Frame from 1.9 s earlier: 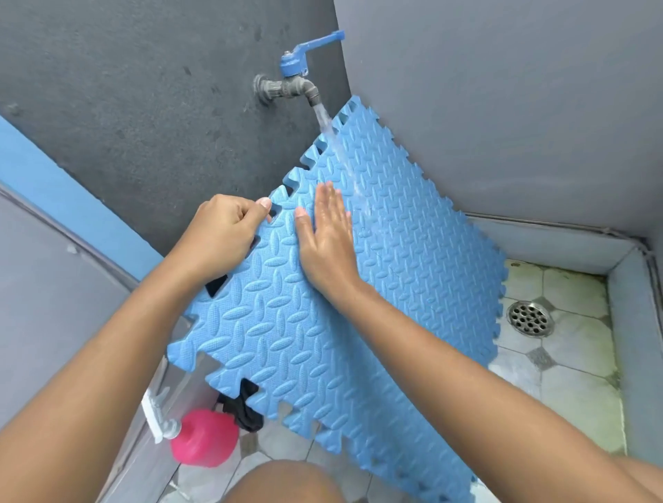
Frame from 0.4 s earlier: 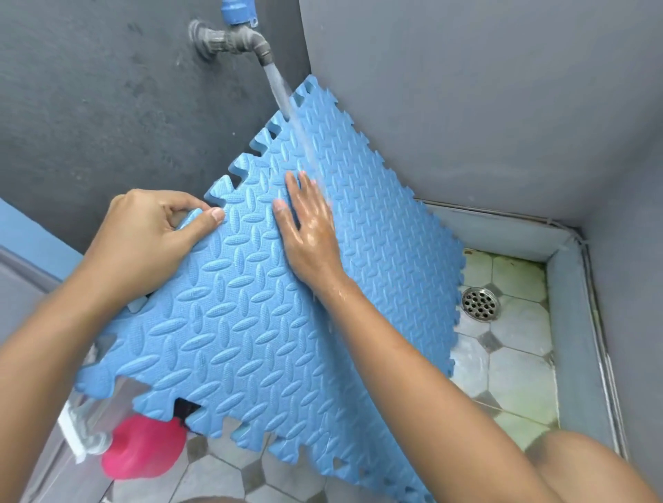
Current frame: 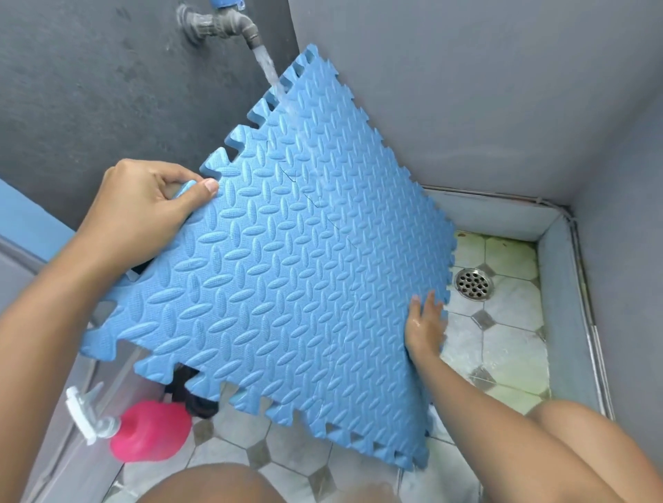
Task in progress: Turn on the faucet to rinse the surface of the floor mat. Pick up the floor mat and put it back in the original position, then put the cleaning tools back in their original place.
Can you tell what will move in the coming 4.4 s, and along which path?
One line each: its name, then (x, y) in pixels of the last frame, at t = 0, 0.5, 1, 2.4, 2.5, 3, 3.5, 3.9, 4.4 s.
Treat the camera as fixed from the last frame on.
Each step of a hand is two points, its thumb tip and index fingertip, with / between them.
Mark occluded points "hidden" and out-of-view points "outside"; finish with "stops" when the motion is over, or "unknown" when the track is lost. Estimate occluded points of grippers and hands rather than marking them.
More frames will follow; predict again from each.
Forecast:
blue foam floor mat: (309, 264) (309, 253) (313, 265) (332, 285) (333, 286) (331, 293) (357, 285) (432, 278) outside
blue faucet lever handle: (228, 3) hidden hidden outside outside stops
left hand: (219, 179)/(215, 197) (219, 182)/(213, 194) (217, 177)/(211, 188) (217, 180)/(213, 190) (218, 179)/(214, 187) (237, 203)/(217, 192) (260, 163)/(243, 154) (82, 67)/(95, 14) unknown
right hand: (416, 298)/(432, 297) (322, 325)/(337, 288) (278, 197)/(306, 175) outside outside (327, 66)/(287, 37) (417, 53)/(370, 4) outside unknown

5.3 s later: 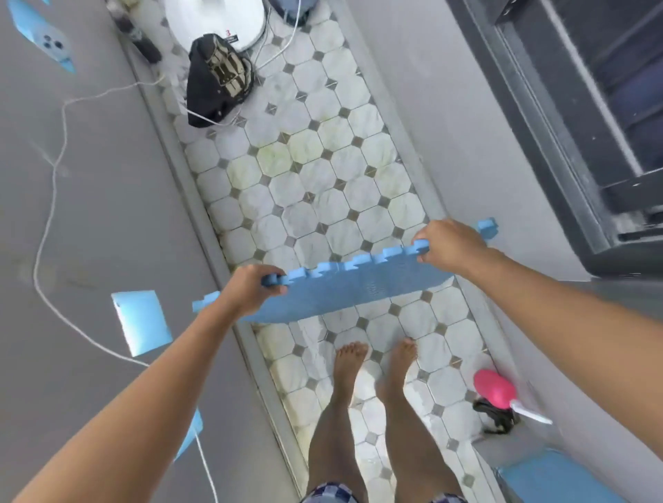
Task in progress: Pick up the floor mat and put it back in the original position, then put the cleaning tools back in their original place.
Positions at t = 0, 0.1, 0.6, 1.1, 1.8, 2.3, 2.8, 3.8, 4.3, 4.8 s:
blue foam floor mat: (350, 283) (349, 278) (341, 280) (338, 254) (338, 254) (338, 254) (338, 254) hidden hidden hidden
pink spray bottle: (496, 389) (496, 389) (496, 389) (496, 389) (496, 389) (500, 392) (493, 395) outside outside outside
dark cleaning cloth with yellow trim: (496, 417) (496, 417) (496, 417) (496, 417) (496, 417) (496, 417) (509, 423) hidden hidden outside
left hand: (282, 290)/(280, 278) (280, 279)/(278, 269) (275, 249)/(269, 238) (316, 267)/(307, 255) (517, 443)/(512, 426) (495, 414)/(510, 388) (494, 423)/(508, 396) unknown
right hand: (428, 259)/(429, 260) (413, 247)/(420, 241) (392, 228)/(395, 206) (407, 268)/(413, 246) (513, 482)/(509, 478) (481, 419)/(485, 421) (498, 426)/(501, 435) unknown

